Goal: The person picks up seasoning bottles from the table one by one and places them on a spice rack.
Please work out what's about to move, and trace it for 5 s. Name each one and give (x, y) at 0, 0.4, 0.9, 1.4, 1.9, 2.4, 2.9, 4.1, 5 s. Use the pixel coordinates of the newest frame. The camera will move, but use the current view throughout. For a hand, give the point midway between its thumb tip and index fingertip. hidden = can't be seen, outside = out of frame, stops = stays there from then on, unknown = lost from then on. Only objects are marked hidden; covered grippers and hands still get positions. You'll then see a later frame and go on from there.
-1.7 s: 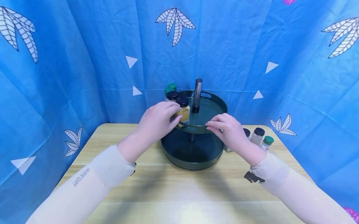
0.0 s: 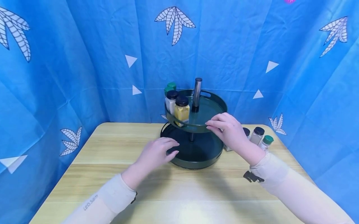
left hand: (176, 149) (174, 152) (171, 155) stops
right hand: (205, 127) (205, 127) (205, 127) (205, 127) (205, 127) (205, 127) (206, 126) (217, 131) (227, 133)

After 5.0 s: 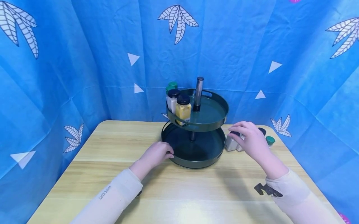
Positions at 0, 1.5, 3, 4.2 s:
small black-lidded jar of white seasoning: (232, 142) (232, 142) (232, 142) (233, 149)

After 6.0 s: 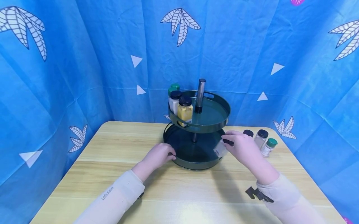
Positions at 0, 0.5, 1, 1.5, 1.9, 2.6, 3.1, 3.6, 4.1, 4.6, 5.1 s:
small black-lidded jar of white seasoning: (222, 148) (213, 150) (203, 152) (195, 153) stops
right hand: (221, 141) (211, 143) (201, 147) (193, 148) (190, 150) (185, 151) (186, 150) (187, 150) (190, 151) (195, 151) (202, 151)

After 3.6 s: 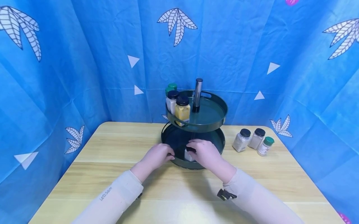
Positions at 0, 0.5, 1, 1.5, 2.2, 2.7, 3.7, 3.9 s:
right hand: (185, 150) (187, 150) (193, 150) (199, 150) (212, 146) (222, 143) (234, 135) (235, 134)

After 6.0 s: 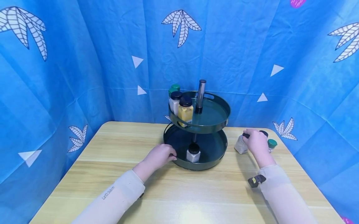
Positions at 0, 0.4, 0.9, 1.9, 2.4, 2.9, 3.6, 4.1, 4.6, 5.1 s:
black-lidded jar of coarse pale seasoning: (242, 144) (242, 145) (242, 147) (240, 148) (237, 147) (233, 148) (225, 148) (218, 149) (213, 149) (209, 151)
right hand: (243, 134) (242, 135) (242, 137) (240, 137) (238, 135) (235, 134) (226, 135) (218, 135) (213, 138) (207, 142)

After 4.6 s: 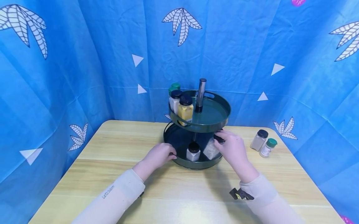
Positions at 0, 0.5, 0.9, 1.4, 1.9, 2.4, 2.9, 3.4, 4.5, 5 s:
black-lidded jar of coarse pale seasoning: (213, 148) (208, 150) (206, 152) (205, 153) (205, 153) (206, 152) stops
right hand: (213, 137) (207, 141) (204, 144) (202, 147) (202, 146) (204, 147) (207, 146) (217, 142) (248, 133) (258, 133)

